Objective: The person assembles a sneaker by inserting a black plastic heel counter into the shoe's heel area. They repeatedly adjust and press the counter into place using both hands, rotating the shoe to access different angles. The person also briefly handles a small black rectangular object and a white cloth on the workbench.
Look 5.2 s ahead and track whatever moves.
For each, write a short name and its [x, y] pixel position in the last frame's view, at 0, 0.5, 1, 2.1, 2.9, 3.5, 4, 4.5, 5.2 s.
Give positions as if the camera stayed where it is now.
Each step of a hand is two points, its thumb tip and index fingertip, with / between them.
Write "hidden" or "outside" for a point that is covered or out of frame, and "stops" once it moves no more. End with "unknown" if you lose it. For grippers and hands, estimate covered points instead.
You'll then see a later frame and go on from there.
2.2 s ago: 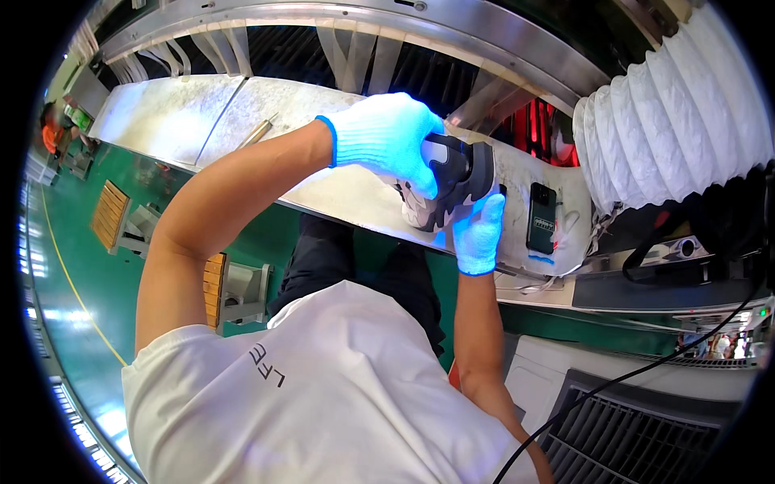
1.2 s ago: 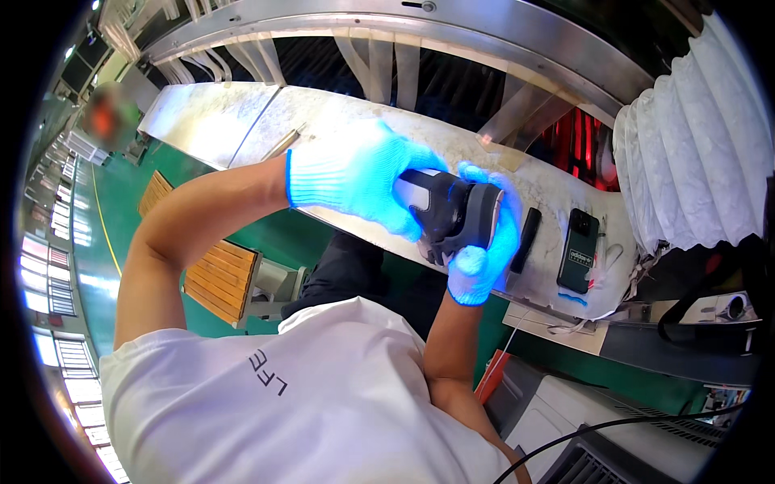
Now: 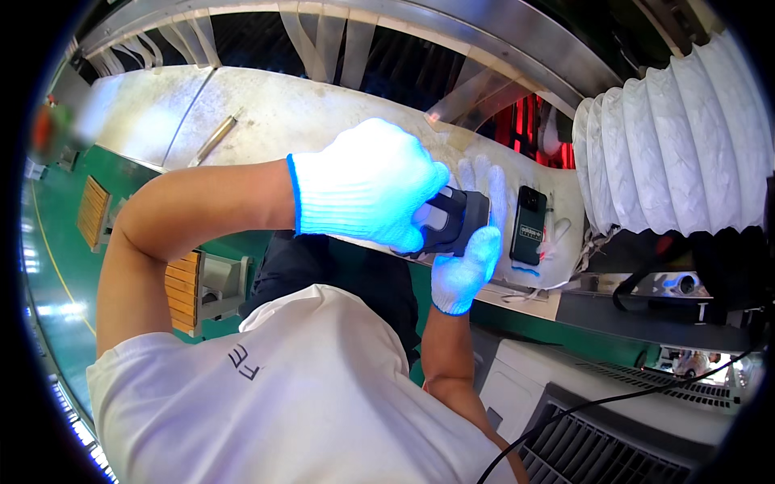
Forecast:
grey and black sneaker with sole: [446, 220] [440, 262] [409, 256] [309, 196] [306, 204] [305, 199] [298, 202] [310, 209] [332, 191]
black-handled knife tool: [482, 209] [482, 209] [482, 209] [371, 183] [357, 196] [368, 192] [350, 195] [443, 227] [431, 246]
left hand: [409, 233]/[414, 186] [414, 290]/[429, 246] [403, 311]/[424, 275] [301, 254]/[312, 159] [311, 254]/[314, 172] [300, 246]/[297, 165] [300, 248]/[288, 159] [304, 234]/[292, 147] [317, 197]/[330, 139]
right hand: [494, 235]/[494, 169] [480, 273]/[485, 211] [463, 276]/[449, 241] [428, 129]/[404, 145] [435, 132]/[400, 159] [430, 136]/[385, 159] [399, 131]/[365, 158] [409, 208]/[420, 183] [435, 204]/[427, 196]

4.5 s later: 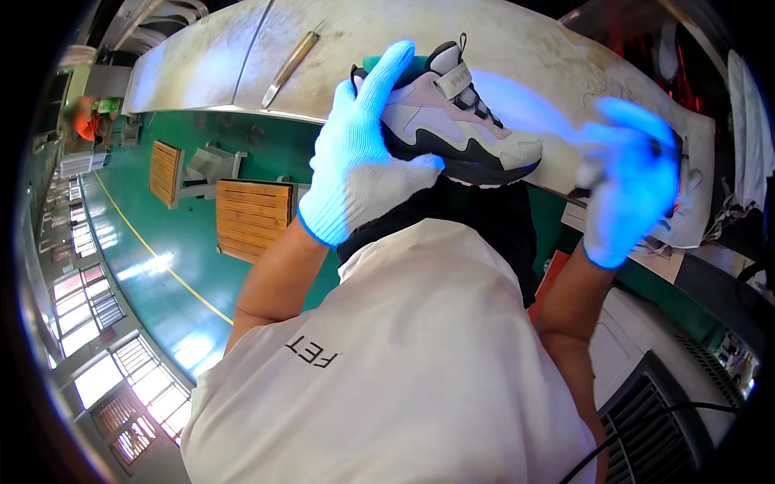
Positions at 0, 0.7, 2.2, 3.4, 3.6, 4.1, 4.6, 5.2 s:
grey and black sneaker with sole: [446, 126] [468, 104] [507, 145] [503, 124] [509, 125] [517, 131] [511, 129] [504, 132]
black-handled knife tool: [624, 167] [575, 179] [572, 152] [567, 86] [569, 119] [578, 117] [614, 144] [560, 153]
left hand: [435, 157]/[415, 46] [448, 111]/[458, 41] [476, 183]/[534, 84] [495, 165]/[517, 70] [496, 166]/[522, 70] [513, 179]/[530, 76] [508, 176]/[527, 89] [499, 178]/[521, 99]
right hand: [588, 135]/[599, 105] [584, 130]/[572, 119] [639, 110]/[610, 103] [607, 46]/[573, 52] [611, 48]/[587, 71] [644, 73]/[606, 71] [637, 99]/[625, 88] [509, 174]/[529, 123]

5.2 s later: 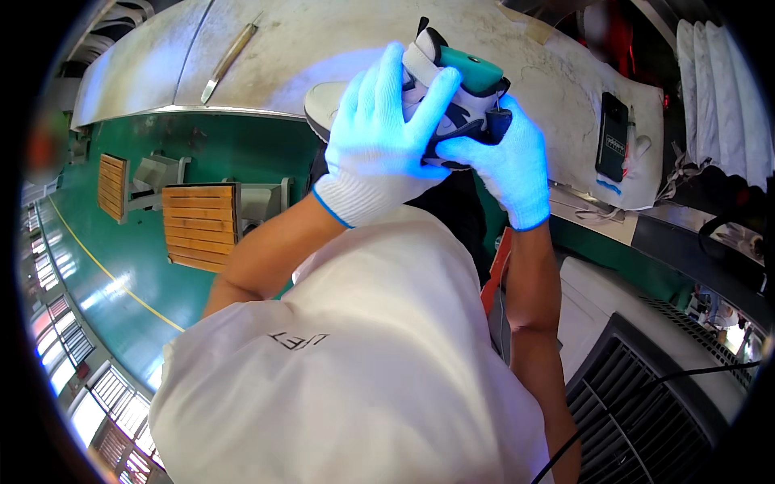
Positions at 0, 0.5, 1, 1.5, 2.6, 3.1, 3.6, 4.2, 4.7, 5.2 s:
grey and black sneaker with sole: [438, 106] [437, 111] [432, 112] [432, 111] [409, 110] [405, 146] [409, 158] [397, 169] [424, 110] [439, 54]
black-handled knife tool: [498, 123] [500, 143] [500, 152] [506, 153] [508, 144] [530, 120] [486, 104] [396, 56] [531, 143] [497, 133]
left hand: [437, 153]/[453, 71] [411, 149]/[408, 60] [440, 158]/[408, 66] [438, 163]/[412, 70] [421, 153]/[396, 73] [397, 180]/[406, 114] [390, 172]/[391, 143] [379, 172]/[389, 150] [423, 143]/[398, 57] [418, 92]/[413, 20]
right hand: [446, 147]/[464, 97] [451, 160]/[464, 103] [459, 170]/[463, 137] [537, 104]/[518, 114] [518, 103]/[495, 101] [510, 90]/[492, 94] [452, 77]/[442, 95] [369, 80]/[393, 87] [518, 90]/[503, 101] [462, 126]/[474, 122]

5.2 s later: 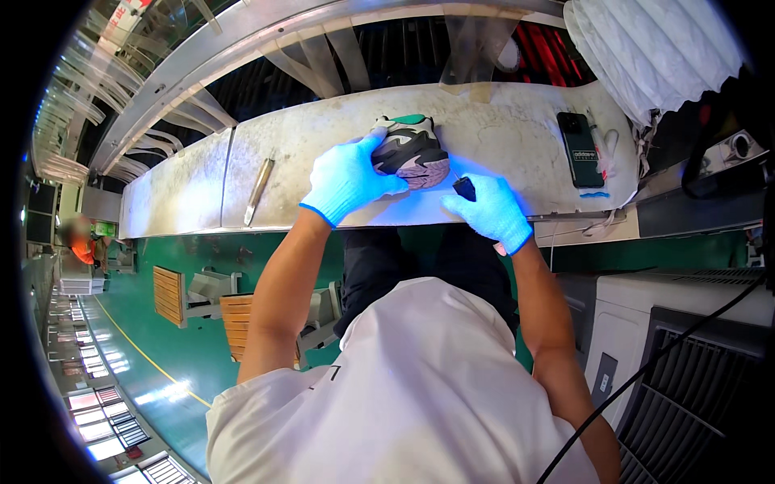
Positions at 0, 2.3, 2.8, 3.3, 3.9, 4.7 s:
black-handled knife tool: [470, 196] [517, 177] stops
sneaker upper on green last: hidden hidden hidden [501, 67] [373, 184] [372, 197]
left hand: [401, 186]/[380, 129] [366, 185]/[351, 170] [369, 188]/[352, 171] [368, 179]/[349, 164] [403, 208]/[351, 173] [380, 246]/[380, 225]
right hand: [444, 200]/[456, 193] [367, 88]/[353, 70] [490, 55]/[504, 42] [517, 55]/[512, 54] outside [475, 246]/[468, 224]

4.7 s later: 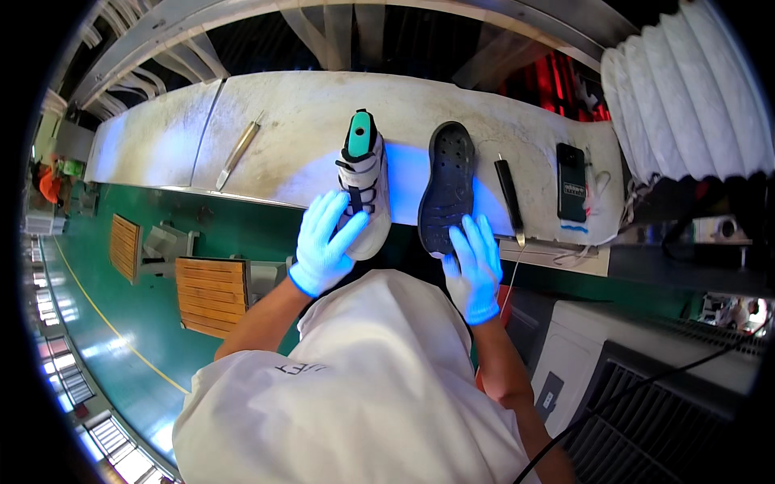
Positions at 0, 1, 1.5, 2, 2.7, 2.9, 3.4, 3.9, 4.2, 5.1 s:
sneaker upper on green last: [363, 184] [431, 196] [427, 207] [426, 205] [412, 202] [409, 202] [416, 199] [405, 192] [402, 191] [390, 169]
black sole with pink tread: [447, 189] [456, 252] [441, 267] [448, 265] [424, 285] [406, 275] [401, 260] [386, 250] [390, 246] [362, 214]
left hand: [360, 236]/[368, 216] [435, 267]/[430, 242] [441, 280]/[408, 263] [445, 278]/[418, 263] [395, 266]/[414, 238] [393, 269]/[402, 224] [390, 273]/[399, 218] [392, 260]/[384, 214] [382, 250]/[372, 206] [362, 226]/[357, 188]
right hand: [453, 253]/[453, 231] [459, 261]/[474, 232] [436, 271]/[463, 258] [446, 264]/[470, 249] [383, 279]/[428, 223] [372, 280]/[417, 220] [367, 256]/[426, 220] [355, 248]/[403, 210] [366, 255]/[416, 210] [348, 228]/[382, 172]

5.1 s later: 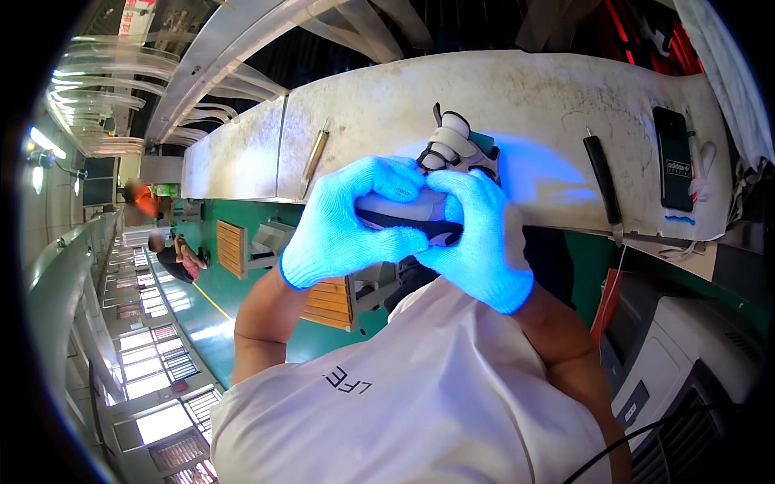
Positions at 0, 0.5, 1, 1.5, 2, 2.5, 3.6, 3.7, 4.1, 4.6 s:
sneaker upper on green last: [443, 172] [448, 169] [442, 169] [437, 157] [457, 165] [447, 162] [441, 149] [450, 165] [479, 197] [498, 213]
black sole with pink tread: [418, 226] [428, 225] [420, 213] [406, 202] [437, 206] [424, 201] [410, 195] [422, 208] [519, 189] [503, 257]
left hand: [416, 241]/[407, 200] [406, 228]/[404, 186] [393, 224]/[398, 182] [428, 194]/[409, 165] [418, 229]/[435, 157] [400, 226]/[424, 149] [473, 192]/[433, 179] [462, 195]/[436, 175] [479, 286]/[483, 229] [497, 282]/[482, 248]
right hand: [410, 239]/[433, 178] [427, 245]/[464, 196] [426, 228]/[463, 169] [413, 217]/[446, 157] [442, 227]/[489, 157] [436, 222]/[476, 164] [433, 213]/[468, 146] [450, 230]/[489, 162] [495, 232]/[520, 186] [472, 291]/[513, 203]

